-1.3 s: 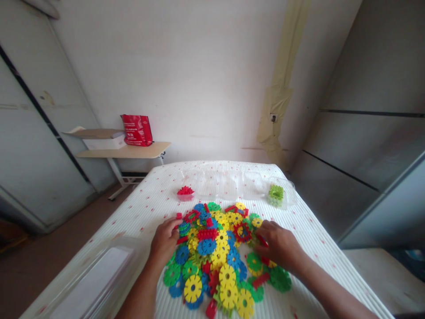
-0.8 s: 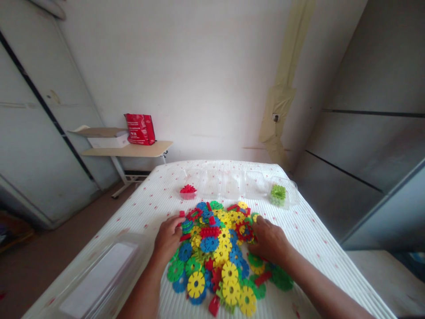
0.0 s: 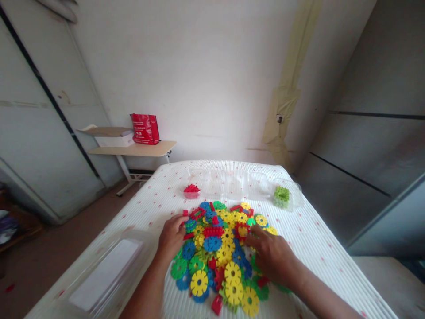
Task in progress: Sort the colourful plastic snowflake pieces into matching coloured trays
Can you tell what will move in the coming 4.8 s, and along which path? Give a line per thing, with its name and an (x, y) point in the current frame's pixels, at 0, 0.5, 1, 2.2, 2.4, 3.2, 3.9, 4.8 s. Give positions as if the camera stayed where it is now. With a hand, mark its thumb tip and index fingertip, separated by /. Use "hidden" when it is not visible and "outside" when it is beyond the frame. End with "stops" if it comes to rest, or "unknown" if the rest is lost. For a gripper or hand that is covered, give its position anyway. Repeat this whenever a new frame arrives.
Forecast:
light green square lattice piece: hidden hidden hidden hidden hidden hidden (247, 236) (251, 219)
right hand: (263, 254)/(248, 245) (243, 248)/(236, 247) (239, 248)/(242, 252) (239, 246)/(238, 247) (240, 244)/(233, 242) (249, 244)/(236, 238) (260, 239)/(243, 229) (254, 225)/(246, 213)

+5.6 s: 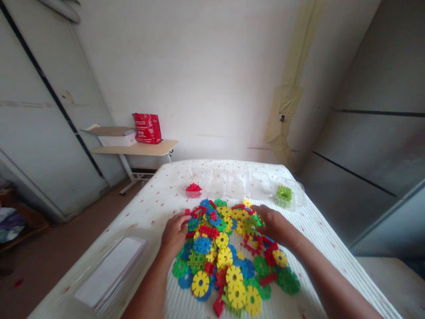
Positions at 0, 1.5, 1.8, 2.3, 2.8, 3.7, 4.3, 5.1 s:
light green square lattice piece: (250, 225) (251, 227) (250, 227) (252, 223) (285, 185) (283, 195) stops
right hand: (259, 228)/(247, 210) (258, 238)/(246, 212) (257, 238)/(245, 213) (258, 233)/(249, 210) (285, 188)/(286, 181) (278, 187)/(287, 184) stops

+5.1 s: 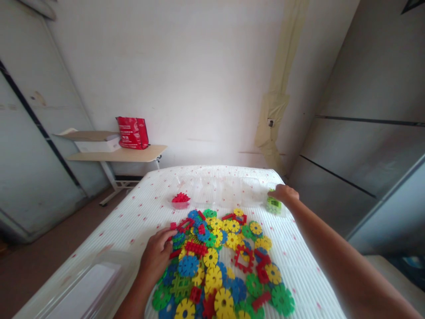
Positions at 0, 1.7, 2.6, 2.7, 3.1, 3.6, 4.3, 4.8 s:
left hand: (169, 240)/(177, 233) (169, 241)/(176, 233) (169, 242)/(178, 233) (169, 242)/(178, 233) (172, 235)/(179, 227) outside/(233, 278) (226, 271)/(230, 243) (162, 248)/(169, 240)
right hand: (268, 195)/(277, 192) (270, 189)/(276, 190) (272, 185)/(277, 185) (268, 190)/(273, 187) (271, 304)/(264, 255) (260, 311)/(260, 264) (232, 246)/(228, 229) (260, 230)/(256, 229)

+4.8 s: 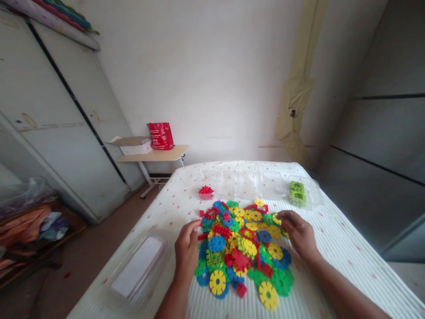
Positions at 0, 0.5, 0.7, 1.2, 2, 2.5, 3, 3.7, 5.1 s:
light green square lattice piece: (215, 260) (215, 260) (215, 260) (215, 260) (215, 260) (215, 260) (215, 260) (212, 257) (227, 246)
light green square lattice piece: hidden hidden hidden hidden hidden hidden hidden (266, 234) (250, 249)
left hand: (195, 228)/(200, 223) (198, 228)/(200, 225) (199, 227)/(200, 225) (200, 226)/(200, 223) (198, 232)/(203, 227) (199, 232)/(205, 227) (199, 232)/(204, 228) (213, 265)/(216, 235) (225, 244)/(222, 235)
right hand: (283, 219)/(279, 219) (280, 219)/(277, 219) (278, 221)/(274, 223) (275, 226)/(269, 227) (257, 250)/(252, 235) (260, 239)/(254, 233) (272, 226)/(267, 224) (262, 239)/(260, 225) (253, 244)/(252, 239)

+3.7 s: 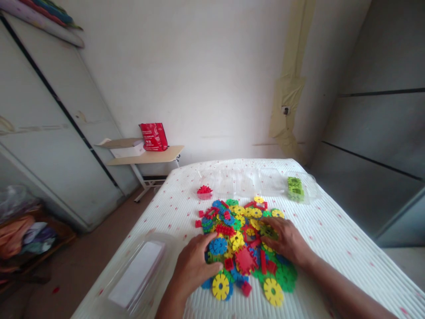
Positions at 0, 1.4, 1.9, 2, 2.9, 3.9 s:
light green square lattice piece: (214, 257) (229, 245) (231, 243) (232, 243) (243, 253) (242, 254)
light green square lattice piece: (267, 230) (252, 246) (252, 239) (251, 242) (246, 251) (244, 253)
left hand: (216, 265)/(217, 234) (227, 243)/(223, 234) (225, 241)/(223, 228) (226, 242)/(225, 230) (236, 251)/(237, 239) (237, 257)/(236, 235)
right hand: (263, 236)/(260, 222) (255, 240)/(254, 236) (260, 234)/(259, 231) (259, 237)/(258, 232) (249, 245)/(251, 242) (248, 253)/(246, 246)

